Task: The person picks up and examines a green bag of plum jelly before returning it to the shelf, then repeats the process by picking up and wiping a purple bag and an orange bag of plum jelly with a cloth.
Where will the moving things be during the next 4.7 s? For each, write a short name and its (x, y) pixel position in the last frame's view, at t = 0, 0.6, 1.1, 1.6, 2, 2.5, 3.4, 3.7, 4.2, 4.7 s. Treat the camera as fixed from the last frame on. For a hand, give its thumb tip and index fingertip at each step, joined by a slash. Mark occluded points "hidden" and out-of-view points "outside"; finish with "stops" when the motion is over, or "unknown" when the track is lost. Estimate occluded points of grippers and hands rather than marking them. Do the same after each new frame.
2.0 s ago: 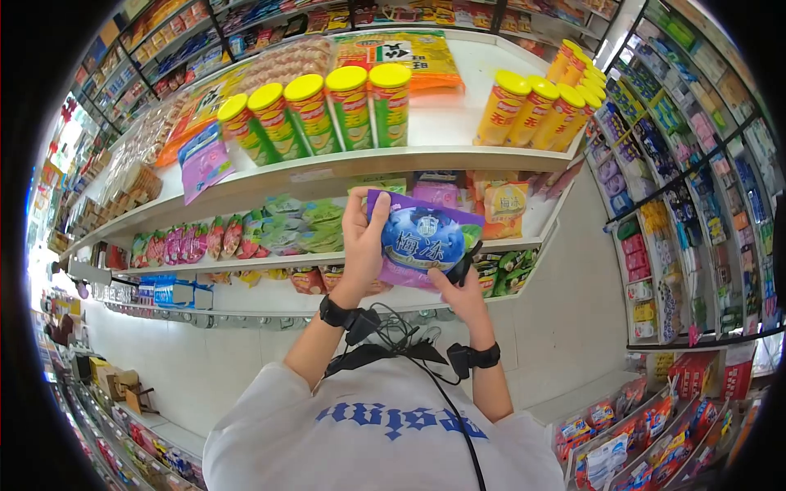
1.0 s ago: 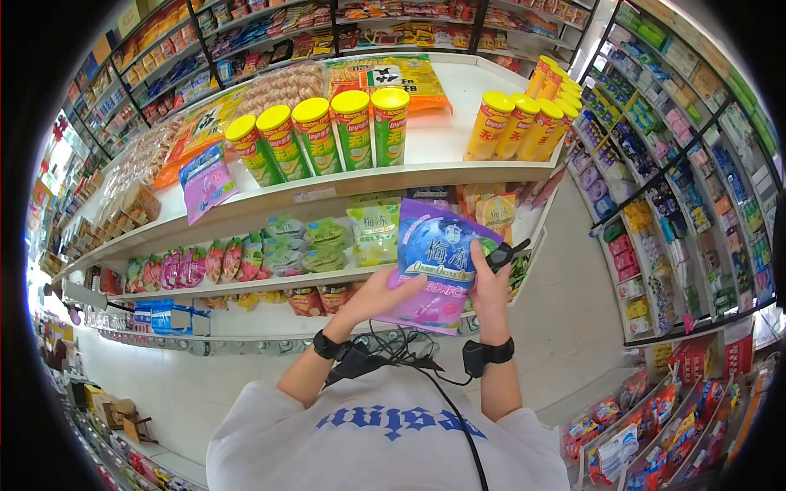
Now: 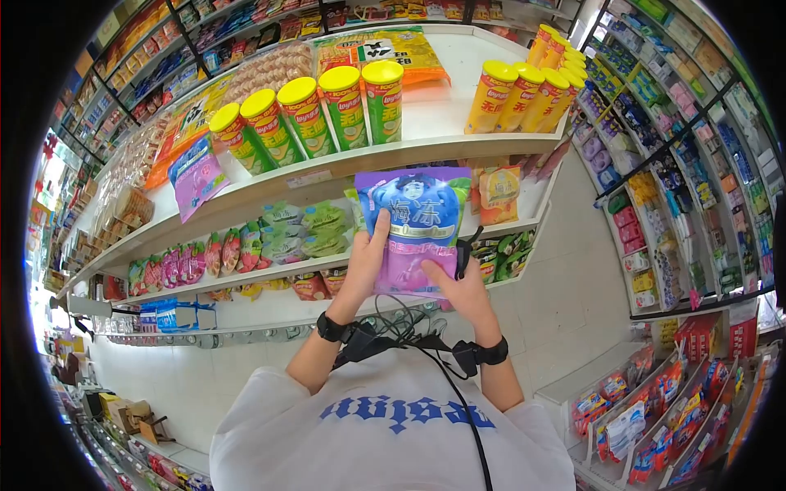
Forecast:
purple plum jelly bag: (414, 231) (404, 242) (418, 236) (382, 213) (391, 247) (394, 232) (432, 199) (384, 195) (391, 222) (388, 231)
pink and black cloth: (465, 254) (464, 255) (468, 255) (397, 257) (395, 247) (447, 241) (467, 252) (428, 263) (467, 245) (471, 264)
left hand: (382, 211)/(401, 231) (391, 227)/(393, 223) (405, 225)/(379, 203) (373, 215)/(380, 213) (379, 229)/(396, 231) (349, 210)/(379, 207) (368, 221)/(344, 194) (406, 222)/(391, 204) (358, 212)/(382, 199) (374, 236)/(385, 226)
right hand: (425, 267)/(431, 255) (431, 252)/(438, 251) (436, 260)/(441, 249) (395, 283)/(398, 223) (385, 249)/(376, 215) (423, 246)/(427, 250) (430, 249)/(436, 236) (410, 262)/(403, 223) (444, 241)/(450, 237) (472, 236)/(464, 241)

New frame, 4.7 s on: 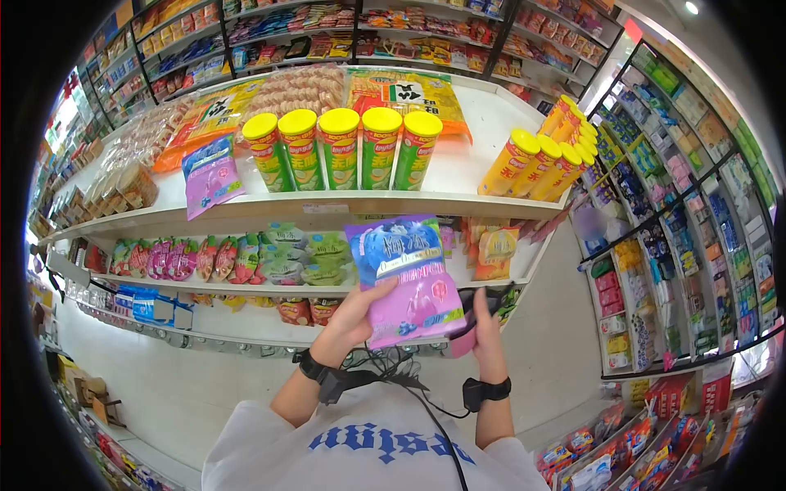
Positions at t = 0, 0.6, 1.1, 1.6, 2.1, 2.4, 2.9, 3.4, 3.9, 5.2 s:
purple plum jelly bag: (405, 277) (419, 305) (400, 325) (364, 335) (420, 356) (410, 343) (214, 227) (194, 191) (189, 174) (187, 177)
pink and black cloth: (473, 317) (474, 299) (454, 292) (411, 279) (462, 303) (513, 300) (493, 319) (448, 320) (419, 322) (502, 357)
left hand: (393, 281)/(401, 271) (400, 328)/(407, 309) (359, 354)/(377, 329) (326, 363)/(347, 334) (391, 380)/(410, 347) (386, 376)/(398, 342) (213, 262)/(205, 247) (168, 215)/(178, 207) (174, 191)/(158, 178) (425, 250)/(425, 247)
right hand: (478, 292)/(468, 295) (449, 293)/(448, 286) (440, 285)/(435, 281) (410, 267)/(419, 273) (438, 303)/(446, 298) (512, 287)/(515, 286) (495, 305)/(494, 306) (450, 302)/(454, 301) (420, 305)/(427, 302) (514, 349)/(507, 340)

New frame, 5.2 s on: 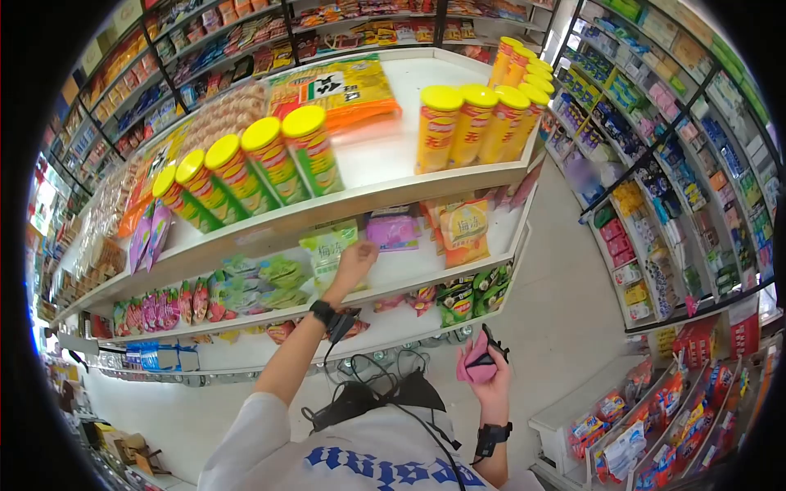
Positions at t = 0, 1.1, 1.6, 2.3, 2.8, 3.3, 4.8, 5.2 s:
purple plum jelly bag: (392, 230) (399, 234) (409, 294) (347, 321) (346, 305) (370, 314) (388, 309) (379, 282)
pink and black cloth: (479, 358) (507, 341) (450, 314) (407, 343) (428, 348) (368, 311) (447, 329) (405, 341)
left hand: (374, 251)/(375, 247) (389, 224)/(383, 223) (383, 290)/(389, 286) (309, 298)/(324, 292) (338, 324)/(343, 301) (377, 348)/(375, 321) (372, 352)/(368, 305) (388, 345)/(340, 282)
right hand: (491, 348)/(483, 338) (517, 331)/(508, 324) (439, 303)/(441, 297) (376, 351)/(381, 345) (420, 323)/(413, 332) (355, 325)/(366, 275) (417, 343)/(415, 317) (379, 343)/(395, 308)

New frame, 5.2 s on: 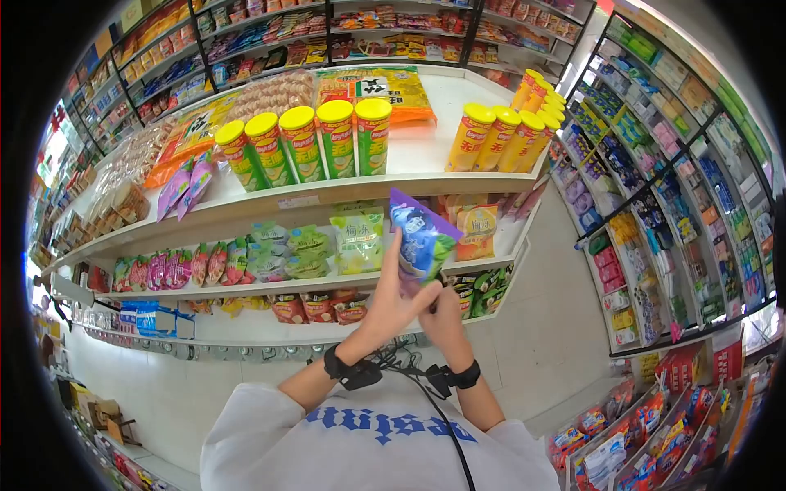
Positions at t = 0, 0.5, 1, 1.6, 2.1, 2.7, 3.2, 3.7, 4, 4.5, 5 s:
purple plum jelly bag: (421, 242) (398, 299) (367, 274) (315, 287) (324, 281) (423, 291) (431, 312) (427, 309) (340, 297) (219, 253) (251, 229)
pink and black cloth: (436, 292) (399, 253) (422, 265) (353, 287) (382, 297) (485, 266) (453, 282) (461, 274) (349, 256) (224, 290) (265, 277)
left hand: (433, 281)/(398, 231) (395, 268)/(403, 265) (315, 244)/(347, 243) (286, 297)/(288, 280) (289, 299)/(282, 280) (415, 316)/(407, 288) (437, 324)/(429, 303) (409, 334)/(410, 297) (338, 318)/(339, 296) (198, 277)/(204, 256) (205, 283)/(216, 267)
right hand: (414, 292)/(431, 264) (399, 269)/(390, 237) (406, 270)/(401, 264) (331, 294)/(339, 293) (358, 304)/(370, 304) (463, 258)/(464, 248) (453, 282)/(459, 269) (446, 271)/(452, 264) (335, 266)/(345, 241) (228, 318)/(211, 262) (246, 262)/(267, 248)

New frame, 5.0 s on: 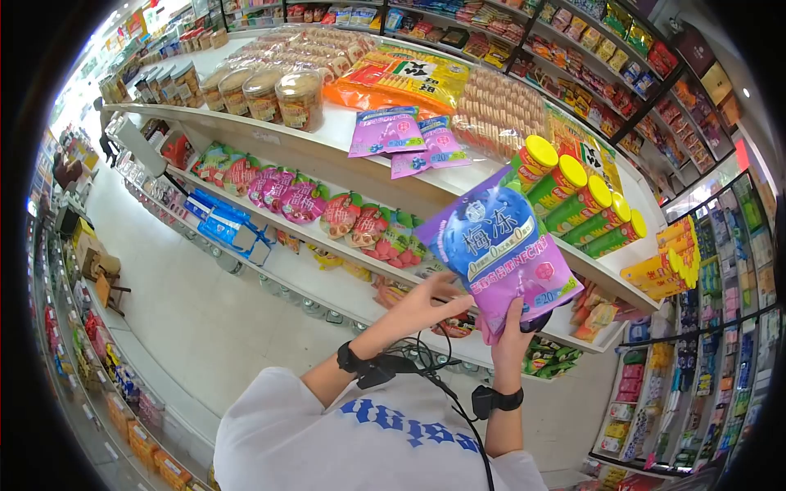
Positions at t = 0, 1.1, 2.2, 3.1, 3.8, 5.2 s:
purple plum jelly bag: (497, 252) (427, 124) stops
purple plum jelly bag: (563, 283) (563, 283) (563, 283) (569, 299) (594, 341) (583, 350)
pink and black cloth: (521, 322) (509, 341) (606, 392) (601, 391) (584, 387) (621, 335)
left hand: (466, 303)/(459, 278) (428, 138)/(413, 117) (555, 299)/(550, 292) (567, 298)/(564, 292) (589, 347)/(585, 332) (586, 358)/(587, 340)
right hand: (513, 300)/(524, 291) (506, 336)/(514, 328) (614, 391)/(612, 385) (608, 391)/(605, 385) (588, 369)/(584, 360) (614, 340)/(625, 323)

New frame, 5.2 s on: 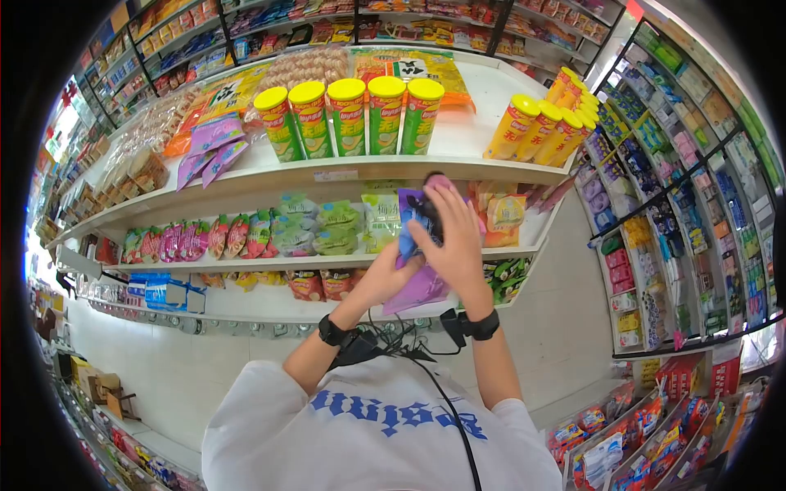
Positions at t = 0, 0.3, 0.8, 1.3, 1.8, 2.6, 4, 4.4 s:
purple plum jelly bag: (416, 252) (425, 239) (435, 246) (402, 208) (365, 267) (302, 256) (429, 251) (432, 239)
pink and black cloth: (431, 211) (478, 219) (495, 208) (434, 243) (365, 213) (352, 233) (490, 249) (484, 251)
left hand: (420, 259)/(418, 240) (415, 243)/(413, 223) (426, 242)/(427, 237) (412, 235)/(381, 185) (354, 235)/(372, 255) (266, 230)/(297, 236) (379, 214)/(393, 214) (393, 224)/(375, 198)
right hand: (421, 222)/(429, 195) (452, 215)/(454, 207) (484, 215)/(483, 208) (409, 258)/(421, 223) (361, 228)/(360, 202) (322, 245)/(330, 235) (458, 256)/(460, 238) (455, 245)/(456, 237)

